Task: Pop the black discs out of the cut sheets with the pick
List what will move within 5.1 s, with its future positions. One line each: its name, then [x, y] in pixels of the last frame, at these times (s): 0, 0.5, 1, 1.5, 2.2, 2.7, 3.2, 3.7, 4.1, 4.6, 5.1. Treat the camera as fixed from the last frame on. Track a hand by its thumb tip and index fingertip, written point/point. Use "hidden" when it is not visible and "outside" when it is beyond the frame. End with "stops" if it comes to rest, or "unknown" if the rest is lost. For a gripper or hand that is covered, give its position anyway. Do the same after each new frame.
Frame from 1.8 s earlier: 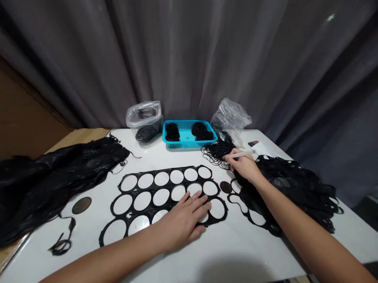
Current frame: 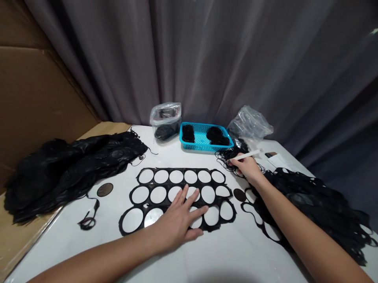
white pen-shaped pick: [246, 156] [209, 192] [210, 196] [213, 196] [207, 218] [222, 162] [209, 175] [204, 191] [194, 187] [194, 196] [192, 198]
bunch of black rubber rings: [232, 164] [194, 194] [194, 195] [193, 195] [193, 195] [204, 175] [190, 195] [185, 191] [189, 180] hidden hidden
left hand: [199, 234]/[208, 208] [188, 232]/[192, 206] [187, 233]/[193, 208] unknown
right hand: [229, 159]/[234, 162] [195, 199]/[202, 203] [197, 201]/[200, 206] [197, 200]/[203, 205] [196, 214]/[197, 218] [207, 169]/[215, 171] [196, 193]/[205, 188] [201, 205]/[203, 201] [180, 196]/[184, 198] [180, 203]/[183, 208] [179, 203]/[184, 209]

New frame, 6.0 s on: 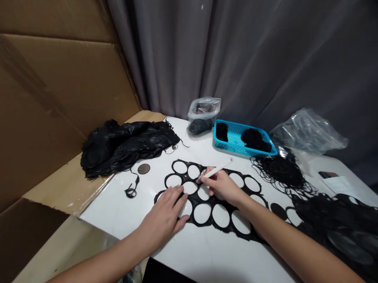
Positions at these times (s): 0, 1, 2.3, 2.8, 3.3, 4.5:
white pen-shaped pick: [215, 170] [202, 203] [220, 163] [211, 172] [204, 159] [248, 146]
bunch of black rubber rings: [204, 175] [192, 186] [195, 172] [191, 179] [188, 168] [225, 157]
left hand: [188, 215]/[189, 196] [183, 221]/[189, 198] [192, 174]/[196, 153] [188, 176]/[194, 155] [170, 178]/[178, 170] [172, 193]/[168, 197]
right hand: [200, 178]/[206, 181] [190, 199]/[192, 204] [199, 171]/[209, 174] [200, 179]/[203, 178] [185, 165]/[195, 168] [223, 146]/[227, 151]

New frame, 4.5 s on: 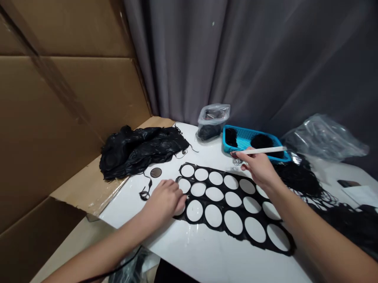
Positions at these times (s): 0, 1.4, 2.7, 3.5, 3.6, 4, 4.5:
white pen-shaped pick: [262, 150] [199, 196] [216, 157] [216, 214] [215, 221] [231, 176] [242, 216]
black cut sheet with round holes: [227, 204] [227, 201] [224, 202] [224, 201] [224, 201] [223, 199] [223, 197]
bunch of black rubber rings: [237, 161] [194, 192] [213, 154] [202, 205] [202, 206] [221, 171] [218, 210]
left hand: [185, 195]/[180, 199] [181, 235]/[181, 219] [176, 231]/[181, 218] [195, 239]/[198, 223] [195, 239]/[198, 224] [192, 237]/[198, 223] [211, 244]/[215, 229]
right hand: [236, 150]/[239, 155] [184, 207]/[190, 210] [207, 160]/[210, 164] [202, 216]/[207, 223] [203, 219]/[208, 227] [223, 177]/[227, 183] [223, 219]/[231, 228]

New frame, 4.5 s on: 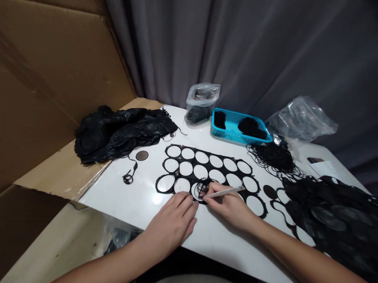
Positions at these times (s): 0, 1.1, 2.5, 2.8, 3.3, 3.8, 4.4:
white pen-shaped pick: [224, 192] [249, 172] [235, 210] [253, 174] [265, 196] [258, 211] [304, 172]
bunch of black rubber rings: [202, 188] [227, 172] [216, 191] [236, 167] [240, 186] [235, 192] [283, 174]
left hand: [194, 218]/[199, 205] [196, 206]/[196, 209] [202, 213]/[214, 203] [200, 212]/[213, 203] [221, 222]/[231, 204] [222, 222]/[231, 206] [221, 216]/[227, 205]
right hand: [207, 196]/[213, 203] [232, 170]/[239, 177] [219, 205]/[221, 213] [243, 170]/[245, 176] [242, 195]/[249, 203] [238, 203]/[244, 212] [283, 166]/[289, 174]

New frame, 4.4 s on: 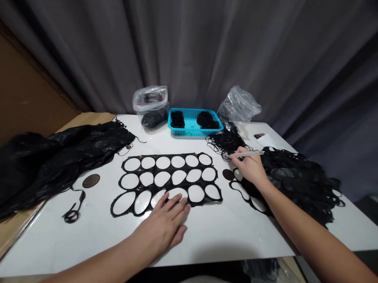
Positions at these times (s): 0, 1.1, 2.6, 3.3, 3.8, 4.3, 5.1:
white pen-shaped pick: [247, 154] [235, 209] [215, 115] [205, 116] [194, 173] [188, 165] [205, 111]
bunch of black rubber rings: [234, 160] [211, 190] [185, 134] [178, 128] [167, 137] [169, 139] [192, 127]
left hand: [187, 222]/[192, 207] [202, 217]/[209, 203] [189, 141]/[196, 127] [174, 123]/[174, 126] [169, 122]/[169, 122] [174, 156]/[175, 103] [153, 155]/[157, 153]
right hand: [232, 153]/[237, 159] [216, 201]/[219, 207] [193, 129]/[205, 132] [191, 124]/[202, 127] [181, 151]/[182, 160] [177, 144]/[172, 147] [192, 122]/[199, 123]

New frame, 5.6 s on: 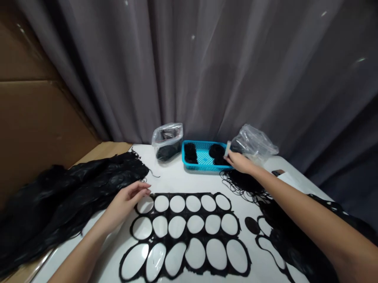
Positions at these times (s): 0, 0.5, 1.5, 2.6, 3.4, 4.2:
white pen-shaped pick: [227, 150] [235, 156] hidden [256, 241] [227, 240] [235, 251]
open clear zip bag of black pieces: [168, 142] [168, 142] [168, 142] [168, 142] [163, 155] [157, 171]
left hand: [151, 189]/[152, 188] [138, 184]/[140, 182] [160, 185]/[160, 181] [231, 151]/[226, 151] unknown
right hand: [225, 158]/[225, 158] [224, 167]/[225, 169] unknown

